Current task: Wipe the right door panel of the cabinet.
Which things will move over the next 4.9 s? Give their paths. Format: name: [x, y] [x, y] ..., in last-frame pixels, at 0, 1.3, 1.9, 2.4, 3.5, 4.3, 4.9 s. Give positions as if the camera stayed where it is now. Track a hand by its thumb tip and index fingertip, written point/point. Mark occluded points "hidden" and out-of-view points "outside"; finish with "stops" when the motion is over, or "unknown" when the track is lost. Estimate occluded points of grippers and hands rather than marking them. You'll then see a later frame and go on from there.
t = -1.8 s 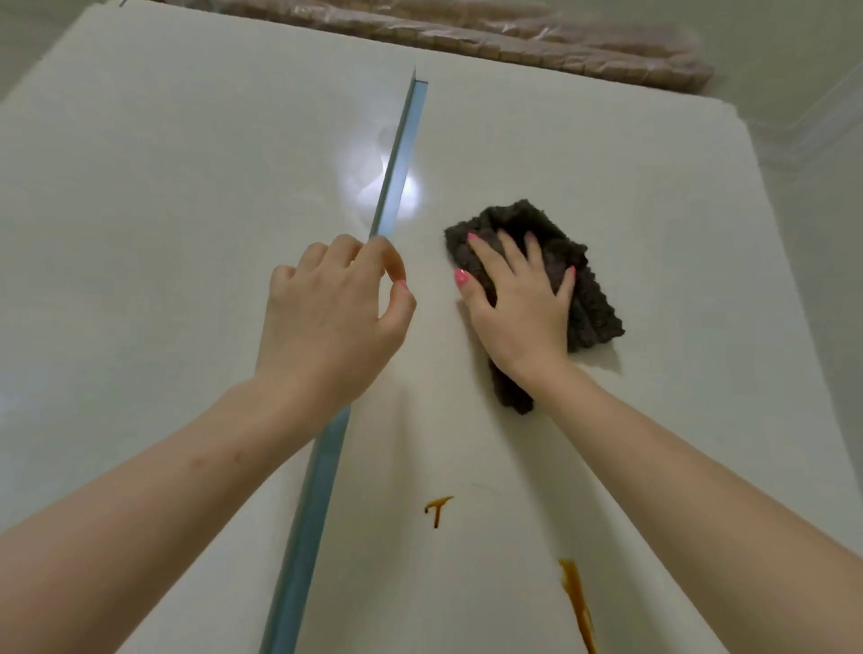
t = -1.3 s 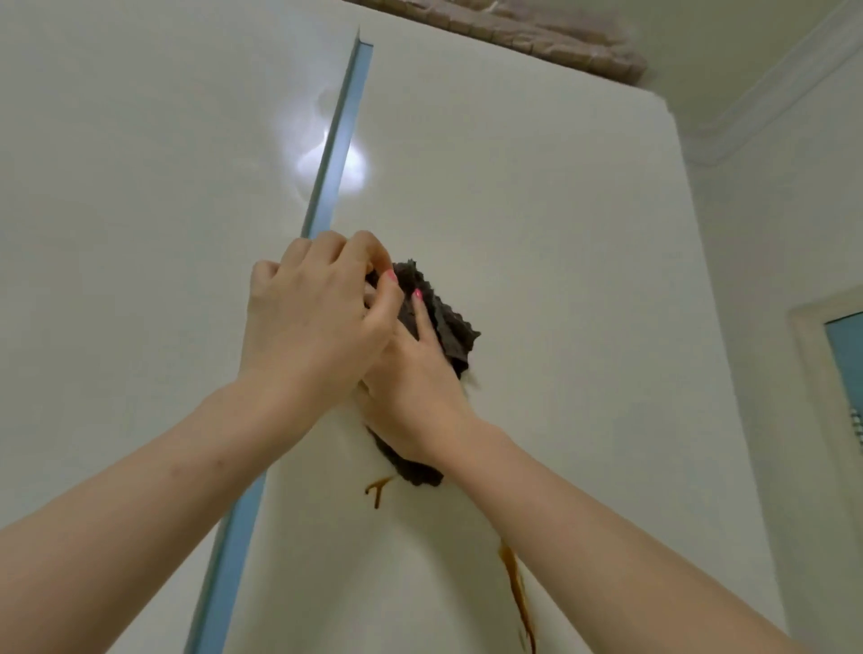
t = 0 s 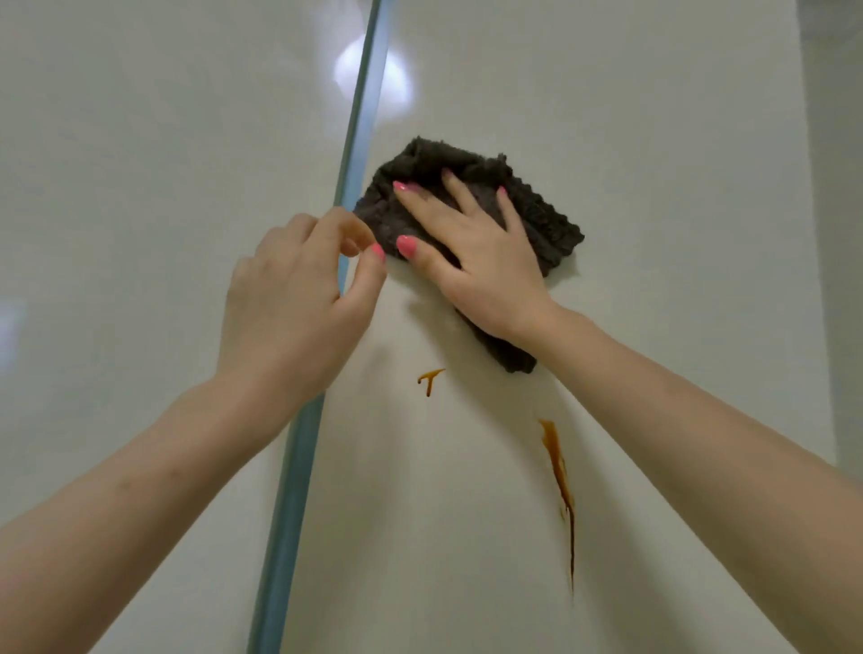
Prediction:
dark brown cleaning rag: [472, 236] [502, 601] [697, 289] [645, 646] [780, 414] [802, 335] outside
left hand: [375, 241]/[372, 239] [471, 362]/[467, 356] [534, 366]/[531, 366] [639, 379]/[624, 378] [714, 387]/[693, 389] [693, 437]/[678, 437] [646, 585]/[622, 571]
right hand: [403, 232]/[396, 176] outside/[469, 634] [639, 289]/[621, 249] outside [745, 409]/[701, 378] [751, 334]/[734, 283] outside

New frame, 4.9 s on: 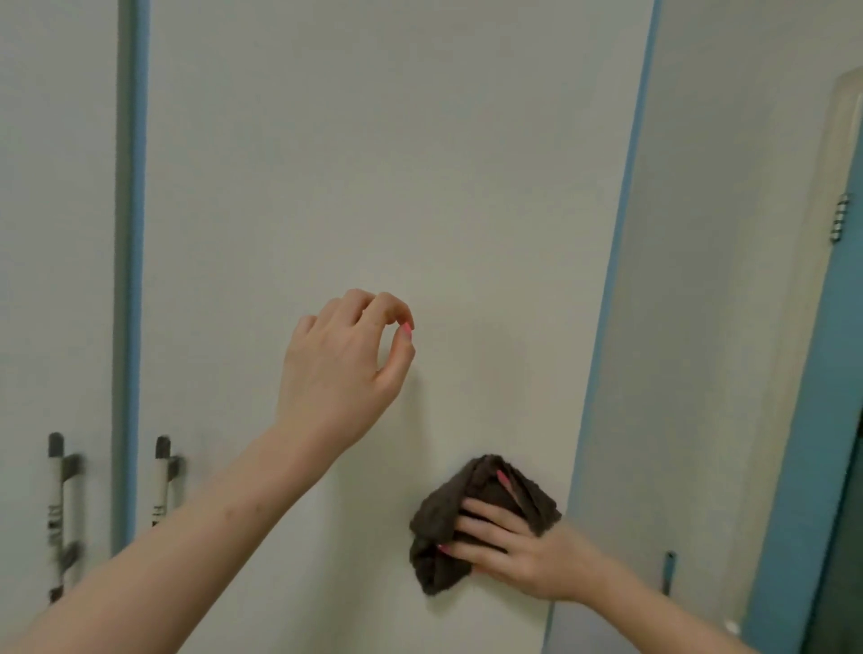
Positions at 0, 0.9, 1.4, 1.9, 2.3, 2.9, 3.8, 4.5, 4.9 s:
dark brown cleaning rag: [479, 519] [383, 568] [344, 256] [244, 545] [393, 347] [512, 477] [448, 616] outside [292, 528]
left hand: [402, 327]/[402, 328] [355, 352]/[362, 347] [250, 341]/[260, 339] [167, 390]/[185, 387] [274, 428]/[284, 424] [338, 489]/[347, 488] [345, 574]/[352, 575] outside outside
right hand: [470, 549]/[442, 532] [390, 588]/[356, 588] [283, 276]/[275, 230] [243, 570]/[213, 570] [354, 389]/[327, 358] [502, 489]/[461, 477] [448, 629]/[411, 634] outside [280, 557]/[231, 532]

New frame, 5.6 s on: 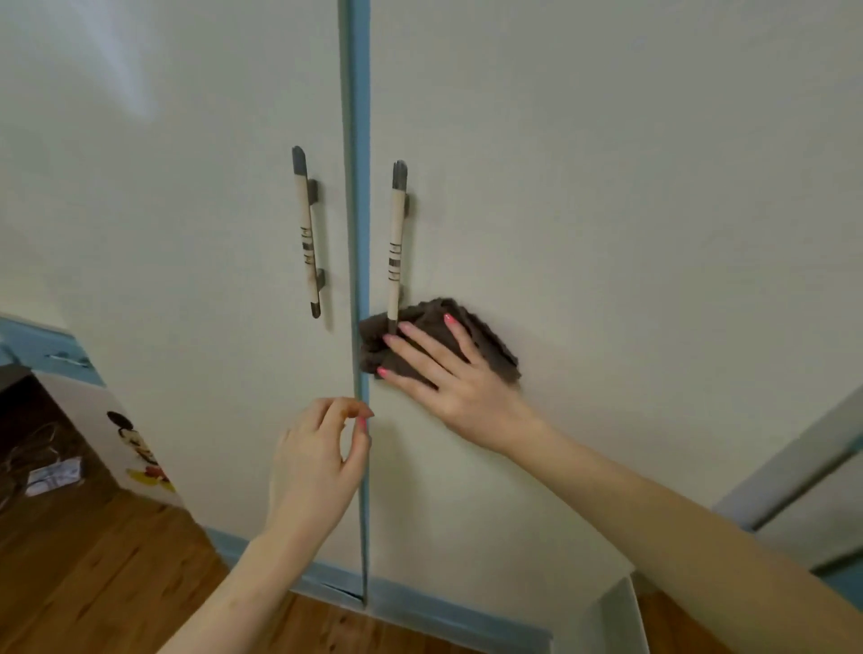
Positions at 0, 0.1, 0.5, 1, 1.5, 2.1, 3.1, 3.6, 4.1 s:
dark brown cleaning rag: [437, 344] [450, 355] [515, 503] [696, 385] [720, 436] [582, 559] [468, 514] [413, 553] [489, 516]
left hand: [362, 420]/[367, 414] [376, 434]/[379, 430] [410, 457]/[410, 458] [481, 465]/[480, 466] [504, 462]/[502, 461] [466, 506]/[462, 509] [382, 536]/[380, 544] [361, 544]/[354, 554] [382, 558]/[375, 568]
right hand: [425, 366]/[391, 351] [445, 379]/[409, 363] [542, 505]/[494, 502] [665, 401]/[636, 367] [699, 448]/[654, 427] [581, 588]/[554, 562] [465, 520]/[434, 511] [414, 562]/[388, 553] [484, 531]/[456, 519]

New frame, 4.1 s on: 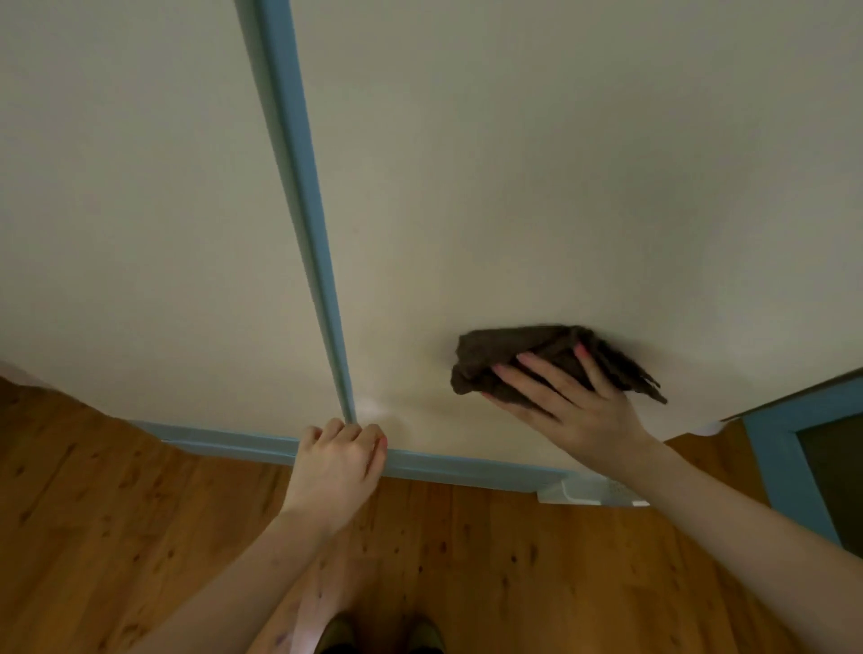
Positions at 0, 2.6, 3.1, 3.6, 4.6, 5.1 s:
dark brown cleaning rag: [546, 363] hidden hidden [741, 376] hidden hidden
left hand: [379, 438]/[370, 451] [379, 457]/[373, 453] [398, 437]/[390, 435] [521, 346]/[496, 335] unknown

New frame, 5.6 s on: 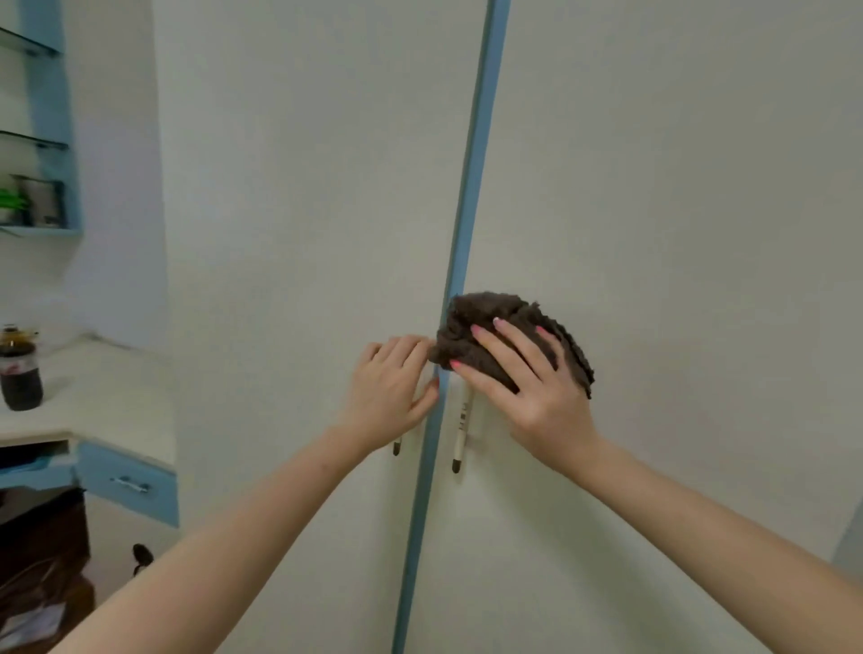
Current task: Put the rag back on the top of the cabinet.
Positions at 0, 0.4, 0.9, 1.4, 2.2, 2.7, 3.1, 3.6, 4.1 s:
dark brown cleaning rag: [512, 345] [316, 373] [138, 420] [105, 424] [88, 428] [134, 405] [148, 423] [213, 400] [197, 447]
left hand: [435, 377]/[431, 352] [290, 372]/[312, 351] [150, 391]/[158, 396] [99, 388]/[128, 390] [118, 394]/[135, 398] [147, 383]/[160, 389] [150, 399]/[159, 401] [185, 400]/[191, 398] [160, 447]/[177, 452]
right hand: [507, 363]/[463, 349] [329, 402]/[293, 346] [159, 421]/[189, 383] [133, 386]/[139, 378] [126, 389]/[139, 402] [162, 393]/[170, 385] [184, 423]/[185, 418] [228, 414]/[235, 410] [199, 474]/[210, 461]

